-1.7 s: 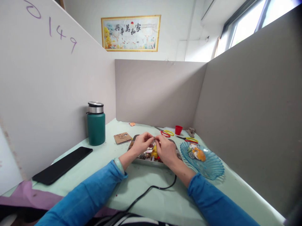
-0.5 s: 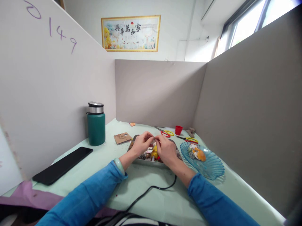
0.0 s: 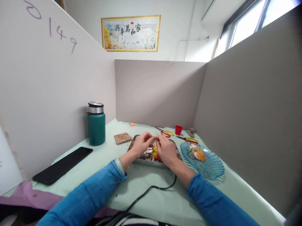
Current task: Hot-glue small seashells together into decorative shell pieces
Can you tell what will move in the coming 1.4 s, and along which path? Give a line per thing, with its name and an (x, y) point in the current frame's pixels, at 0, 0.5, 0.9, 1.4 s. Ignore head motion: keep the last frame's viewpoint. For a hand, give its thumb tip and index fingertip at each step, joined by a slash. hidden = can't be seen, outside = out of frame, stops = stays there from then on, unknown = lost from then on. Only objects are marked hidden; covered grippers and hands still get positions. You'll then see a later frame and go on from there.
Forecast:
small glued seashell ornament: (154, 139) (148, 137) (145, 136) (144, 135)
left hand: (154, 138)/(153, 140) (149, 133)/(147, 135) (146, 132)/(144, 134) (145, 132)/(144, 133)
right hand: (157, 140)/(155, 140) (158, 142)/(161, 142) (155, 149)/(161, 148) (162, 157)/(163, 153)

